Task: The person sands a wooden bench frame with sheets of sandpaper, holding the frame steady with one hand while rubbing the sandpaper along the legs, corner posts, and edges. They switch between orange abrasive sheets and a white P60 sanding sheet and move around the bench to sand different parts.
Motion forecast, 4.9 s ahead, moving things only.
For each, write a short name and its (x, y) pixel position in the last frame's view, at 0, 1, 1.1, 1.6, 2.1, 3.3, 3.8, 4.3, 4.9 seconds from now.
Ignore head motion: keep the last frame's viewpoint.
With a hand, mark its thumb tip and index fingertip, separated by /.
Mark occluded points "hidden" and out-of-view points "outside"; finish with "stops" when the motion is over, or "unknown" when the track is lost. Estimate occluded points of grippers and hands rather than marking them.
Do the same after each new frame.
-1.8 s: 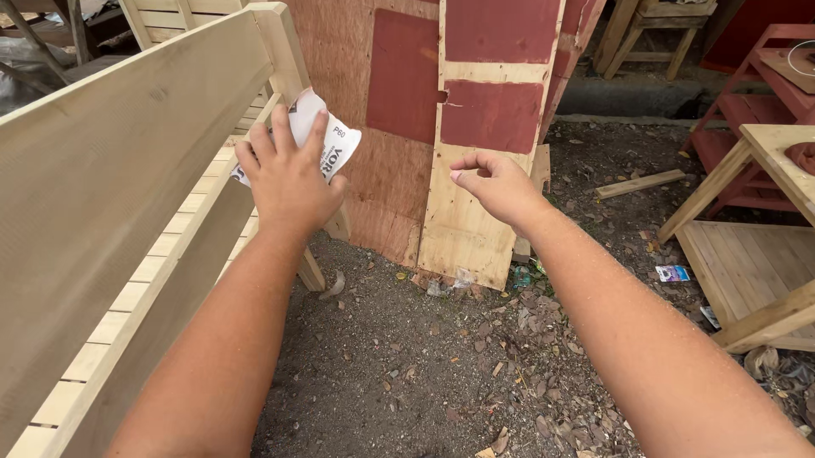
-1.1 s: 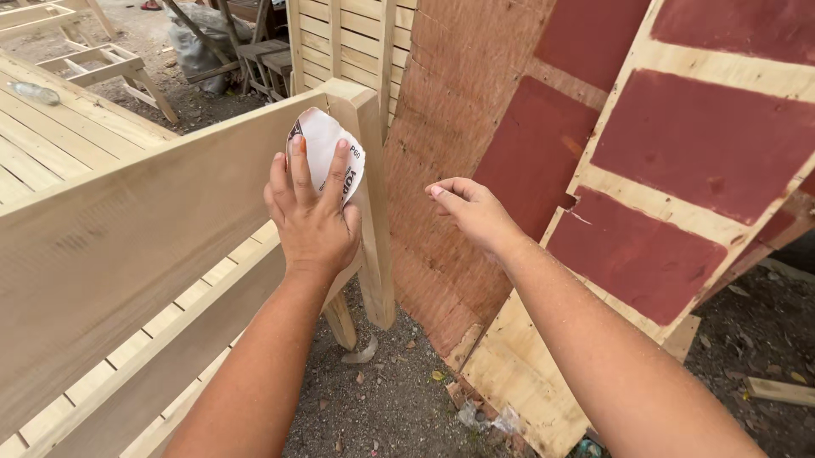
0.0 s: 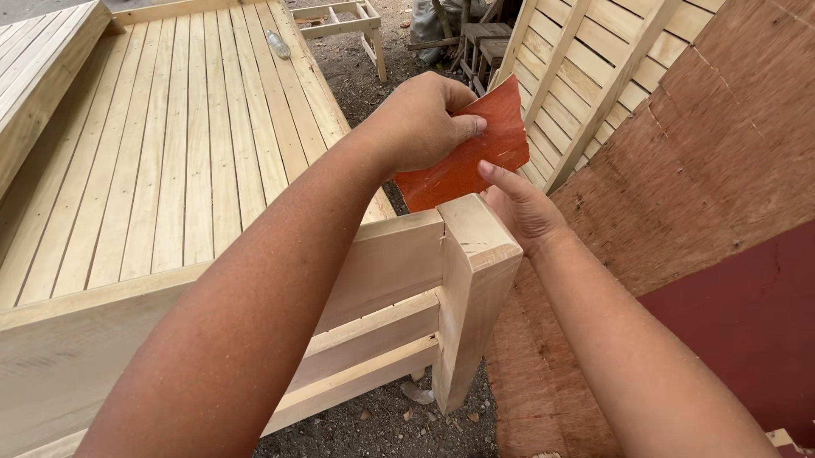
orange sandpaper sheet with white P60 backing: (469, 153) (380, 212) (382, 205) (378, 213) (387, 254) (384, 256) (382, 307) (439, 356) (415, 385)
left hand: (482, 128)/(481, 119) (338, 202)/(319, 251) (336, 203)/(315, 256) (339, 206)/(326, 256) (352, 211)/(361, 236) (289, 242)/(199, 275) (514, 456)/outside (449, 296)/(458, 328) (551, 376)/(492, 447)
right hand: (482, 168)/(467, 145) (396, 207)/(371, 237) (395, 206)/(373, 236) (385, 207)/(357, 237) (401, 250)/(396, 304) (409, 260)/(335, 287) (409, 317)/(375, 320) (476, 347)/(494, 363) (448, 360)/(455, 379)

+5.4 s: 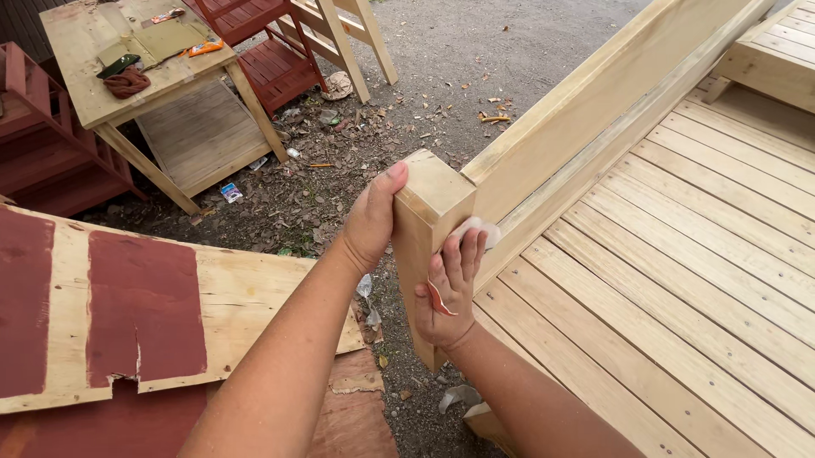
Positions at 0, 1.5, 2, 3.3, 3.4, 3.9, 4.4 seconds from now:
orange sandpaper sheet with white P60 backing: (461, 248) (431, 292) (436, 299) (446, 204) (437, 235) (452, 315) (334, 251)
left hand: (395, 165)/(429, 179) (395, 167)/(434, 176) (407, 169)/(439, 175) (379, 176)/(415, 182) (378, 175)/(414, 182) (445, 350)/(374, 247) (334, 284)/(325, 253)
right hand: (421, 285)/(434, 252) (416, 287)/(422, 262) (427, 280)/(445, 261) (426, 239)/(448, 207) (424, 259)/(439, 226) (466, 327)/(458, 311) (496, 294)/(493, 285)

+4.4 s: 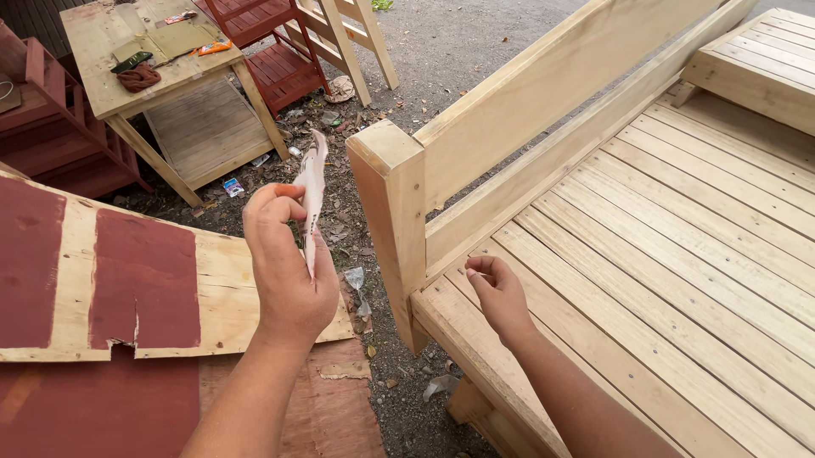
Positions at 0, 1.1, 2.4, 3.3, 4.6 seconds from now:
orange sandpaper sheet with white P60 backing: (312, 204) (364, 230) (363, 175) (369, 151) (396, 313)
left hand: (312, 233)/(304, 204) (369, 259)/(399, 230) (383, 217)/(399, 187) (404, 206)/(405, 170) (394, 307)/(405, 301)
right hand: (469, 270)/(468, 264) (442, 357)/(454, 306) (464, 314)/(488, 273) (471, 343)/(480, 307) (458, 365)/(463, 317)

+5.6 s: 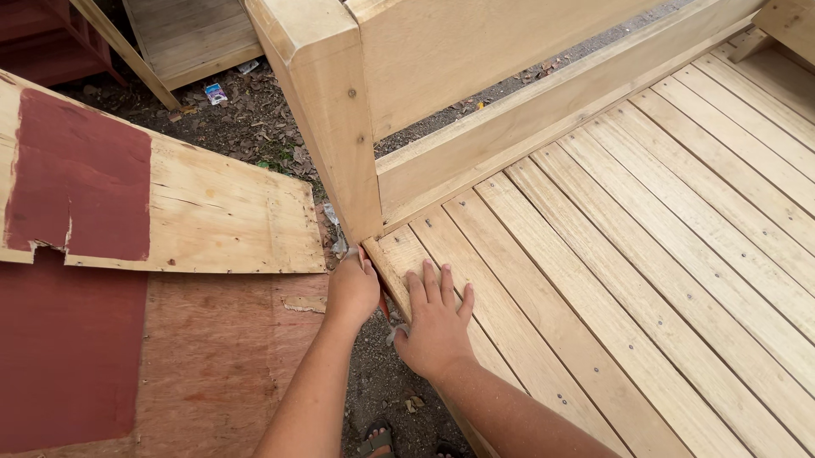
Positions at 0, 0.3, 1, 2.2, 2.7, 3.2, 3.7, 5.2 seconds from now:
orange sandpaper sheet with white P60 backing: (378, 290) (373, 304) (378, 311) (380, 320) (381, 321) (380, 312) (385, 296) (399, 286)
left hand: (371, 267)/(373, 271) (362, 261)/(362, 263) (366, 249)/(366, 262) (377, 274)/(377, 273) (378, 275)/(378, 272) (365, 262)/(369, 259) (379, 284)/(383, 280) (407, 291)/(396, 276)
right hand: (401, 334)/(413, 272) (402, 342)/(412, 273) (398, 343)/(412, 274) (404, 340)/(414, 272) (405, 344)/(414, 274) (405, 344)/(414, 273) (408, 340)/(416, 265) (412, 307)/(432, 257)

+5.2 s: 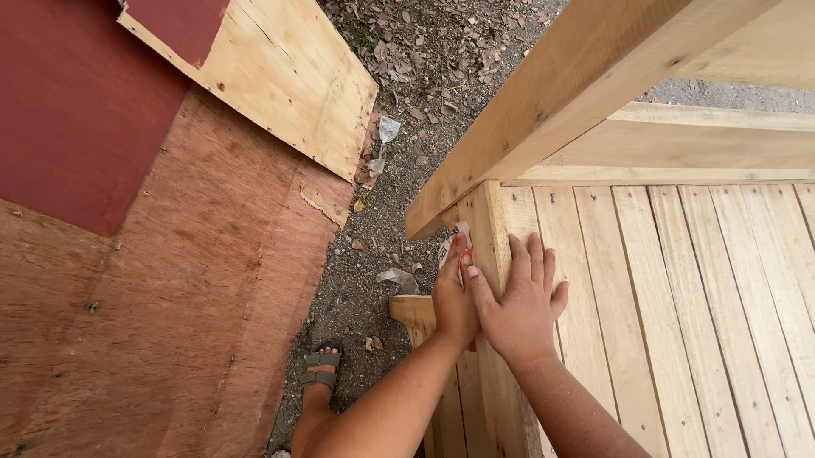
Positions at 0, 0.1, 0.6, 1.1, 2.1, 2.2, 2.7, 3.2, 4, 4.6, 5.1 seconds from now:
orange sandpaper sheet with white P60 backing: (458, 244) (455, 222) (459, 254) (458, 261) (450, 231) (459, 257) (425, 282) (430, 255) (421, 254) (450, 233) (457, 217)
left hand: (467, 254)/(458, 232) (463, 244)/(459, 227) (468, 256)/(461, 234) (468, 259)/(464, 237) (457, 239)/(455, 226) (467, 256)/(464, 231) (431, 270)/(432, 258) (442, 199)/(441, 200) (436, 196)/(430, 202) (456, 243)/(455, 220) (460, 240)/(458, 210)
right hand: (472, 273)/(516, 236) (474, 274)/(517, 236) (470, 274)/(515, 237) (467, 276)/(514, 237) (465, 274)/(511, 236) (464, 274)/(511, 235) (461, 275)/(507, 236) (453, 275)/(498, 236) (475, 261)/(490, 230) (479, 261)/(492, 233) (485, 262)/(494, 231)

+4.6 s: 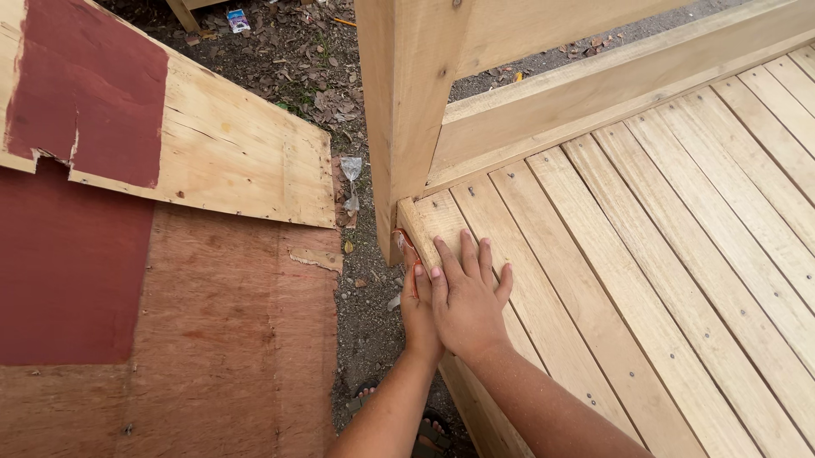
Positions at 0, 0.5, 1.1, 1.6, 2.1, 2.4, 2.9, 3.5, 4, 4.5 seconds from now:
orange sandpaper sheet with white P60 backing: (407, 252) (405, 237) (418, 245) (407, 216) (423, 249) (418, 246) (417, 218) (411, 275) (393, 235) (399, 252)
left hand: (413, 260)/(410, 238) (414, 257)/(405, 230) (434, 256)/(430, 227) (419, 246)/(419, 221) (433, 256)/(433, 228) (427, 258)/(430, 226) (431, 244)/(432, 218) (393, 230)/(397, 229) (364, 184)/(377, 196) (384, 210)/(386, 212)
right hand: (434, 271)/(441, 239) (438, 270)/(441, 237) (430, 270)/(444, 238) (427, 269)/(446, 236) (427, 270)/(445, 237) (426, 270)/(446, 237) (436, 270)/(450, 239) (426, 271)/(451, 238) (425, 268)/(447, 236) (418, 263)/(447, 236)

